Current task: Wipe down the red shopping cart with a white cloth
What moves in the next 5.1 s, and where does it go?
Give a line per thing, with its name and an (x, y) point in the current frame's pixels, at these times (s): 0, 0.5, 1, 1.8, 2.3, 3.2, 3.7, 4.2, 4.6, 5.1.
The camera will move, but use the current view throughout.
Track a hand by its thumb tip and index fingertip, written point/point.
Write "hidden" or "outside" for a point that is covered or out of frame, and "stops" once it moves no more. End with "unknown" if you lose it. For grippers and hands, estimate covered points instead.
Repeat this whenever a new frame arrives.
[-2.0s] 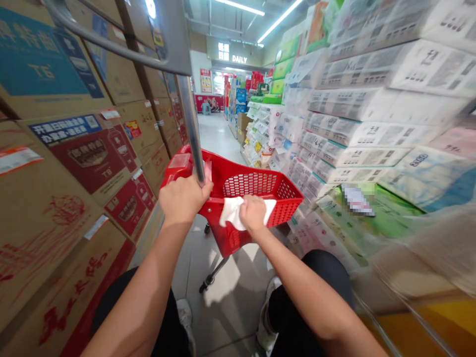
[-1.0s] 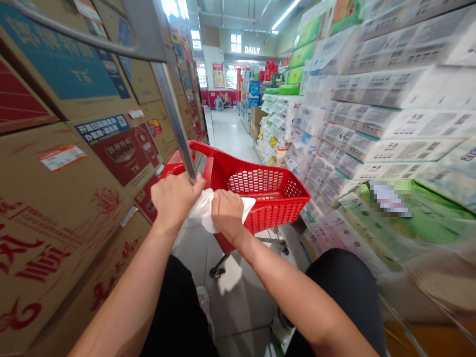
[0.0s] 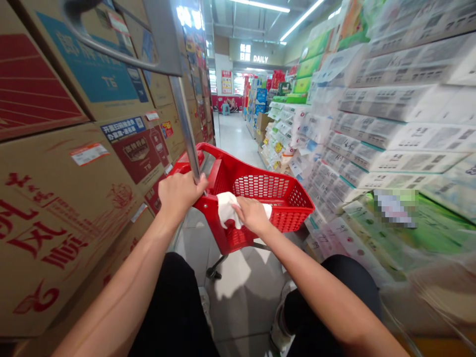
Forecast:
red shopping cart: (242, 194) (241, 201) (240, 197) (242, 197) (245, 196) (237, 202) (231, 202) (225, 203) (229, 204) (242, 207)
white cloth: (237, 209) (259, 215) (267, 213) (265, 214) (251, 216) (260, 238) (254, 254) (229, 255) (245, 255) (251, 261)
left hand: (202, 175)/(191, 181) (198, 174)/(188, 180) (193, 170)/(182, 174) (201, 169)/(190, 173) (197, 173)/(188, 179) (209, 188)/(181, 176) unknown
right hand: (234, 206)/(237, 205) (254, 209)/(261, 209) (264, 208)/(273, 208) (267, 208)/(275, 209) (249, 210)/(258, 211) (270, 253)/(268, 235) (267, 237)/(263, 236) (214, 267)/(221, 262) (240, 256)/(247, 258) (250, 261)/(259, 262)

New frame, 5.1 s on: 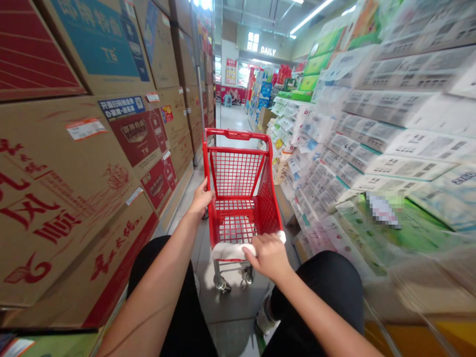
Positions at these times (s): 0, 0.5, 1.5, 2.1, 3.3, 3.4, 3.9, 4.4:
red shopping cart: (239, 198) (239, 195) (238, 195) (239, 197) (254, 188) (253, 189) (254, 191) (260, 187)
white cloth: (245, 249) (242, 240) (229, 238) (258, 214) (263, 205) (262, 204) (246, 209) (233, 212)
left hand: (216, 193)/(214, 175) (220, 207)/(215, 184) (207, 195)/(213, 194) (211, 191)/(213, 187) (224, 211)/(220, 211) (227, 215)/(220, 216) (222, 221)/(211, 220) (226, 215)/(222, 219)
right hand: (244, 249)/(253, 250) (229, 237)/(233, 242) (229, 238)/(238, 241) (263, 206)/(266, 207) (267, 196)/(271, 200) (268, 197)/(272, 201) (251, 203)/(256, 202) (227, 210)/(231, 213)

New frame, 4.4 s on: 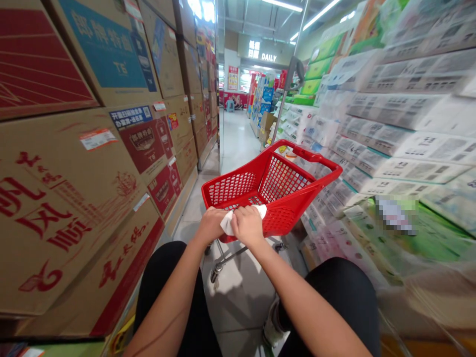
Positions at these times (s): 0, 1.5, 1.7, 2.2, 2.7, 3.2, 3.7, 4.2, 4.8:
red shopping cart: (266, 192) (276, 194) (279, 193) (282, 193) (279, 194) (278, 196) (280, 195) (276, 192) (275, 193)
white cloth: (239, 218) (256, 212) (263, 213) (253, 214) (297, 202) (300, 203) (248, 215) (266, 209) (296, 198)
left hand: (232, 222)/(228, 225) (242, 220)/(234, 220) (241, 222)/(232, 221) (242, 216)/(236, 221) (246, 220)/(236, 221) (243, 223)/(230, 223) (240, 220)/(231, 223) (242, 219)/(235, 221) (245, 221)/(234, 221)
right hand: (234, 216)/(237, 219) (256, 208)/(258, 210) (267, 209)/(271, 208) (250, 212)/(252, 213) (289, 198)/(289, 202) (298, 199)/(300, 202) (246, 215)/(249, 216) (264, 206)/(264, 208) (283, 196)/(285, 201)

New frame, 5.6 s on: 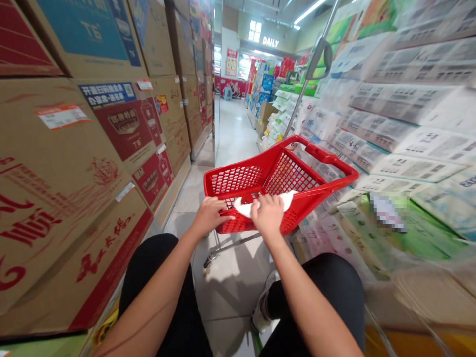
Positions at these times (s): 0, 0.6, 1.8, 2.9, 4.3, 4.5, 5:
red shopping cart: (269, 187) (270, 192) (242, 193) (241, 180) (240, 184) (241, 182) (245, 183)
white cloth: (260, 204) (305, 195) (305, 189) (301, 151) (271, 186) (269, 187) (262, 183)
left hand: (233, 215)/(222, 216) (228, 217)/(217, 214) (217, 185)/(214, 188) (260, 206)/(243, 201) (257, 215)/(238, 174) (251, 196)/(234, 176) (228, 173)/(226, 175)
right hand: (258, 200)/(260, 203) (312, 194)/(312, 192) (338, 180)/(321, 181) (331, 111)/(319, 122) (277, 176)/(271, 173) (273, 185)/(266, 169) (261, 174)/(257, 163)

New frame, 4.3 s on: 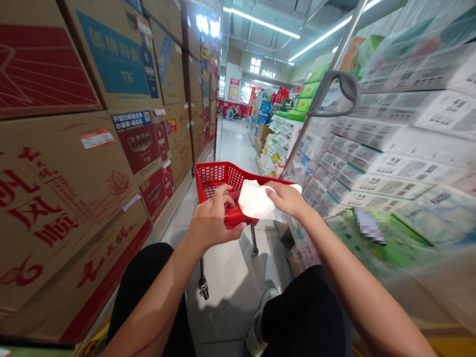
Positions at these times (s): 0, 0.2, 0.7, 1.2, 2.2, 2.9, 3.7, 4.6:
white cloth: (262, 199) (259, 200) (254, 197) (255, 198) (257, 198) (248, 198) (264, 197) (260, 200)
left hand: (246, 222)/(233, 189) (243, 206)/(230, 190) (225, 188)/(224, 190) (224, 189)/(224, 193) (224, 188)/(224, 193) (221, 187)/(220, 193) (224, 192)/(223, 198) (224, 188)/(224, 195)
right hand: (266, 191)/(262, 189) (262, 198)/(257, 185) (252, 189)/(250, 180) (252, 179)/(259, 188) (258, 186)/(261, 185) (237, 190)/(238, 189) (262, 181)/(266, 188) (267, 197)/(266, 183)

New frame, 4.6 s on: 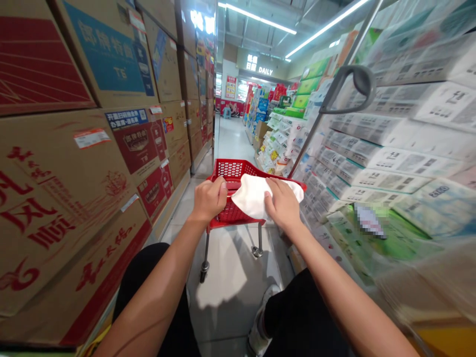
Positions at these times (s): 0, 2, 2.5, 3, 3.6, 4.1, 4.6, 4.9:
white cloth: (260, 196) (272, 192) (252, 190) (269, 196) (252, 196) (263, 196) (275, 192) (260, 192)
right hand: (268, 193)/(267, 179) (254, 174)/(259, 181) (237, 184)/(241, 185) (271, 183)/(273, 188) (229, 182)/(237, 187) (256, 197)/(260, 180) (260, 174)/(267, 180) (239, 175)/(248, 180)

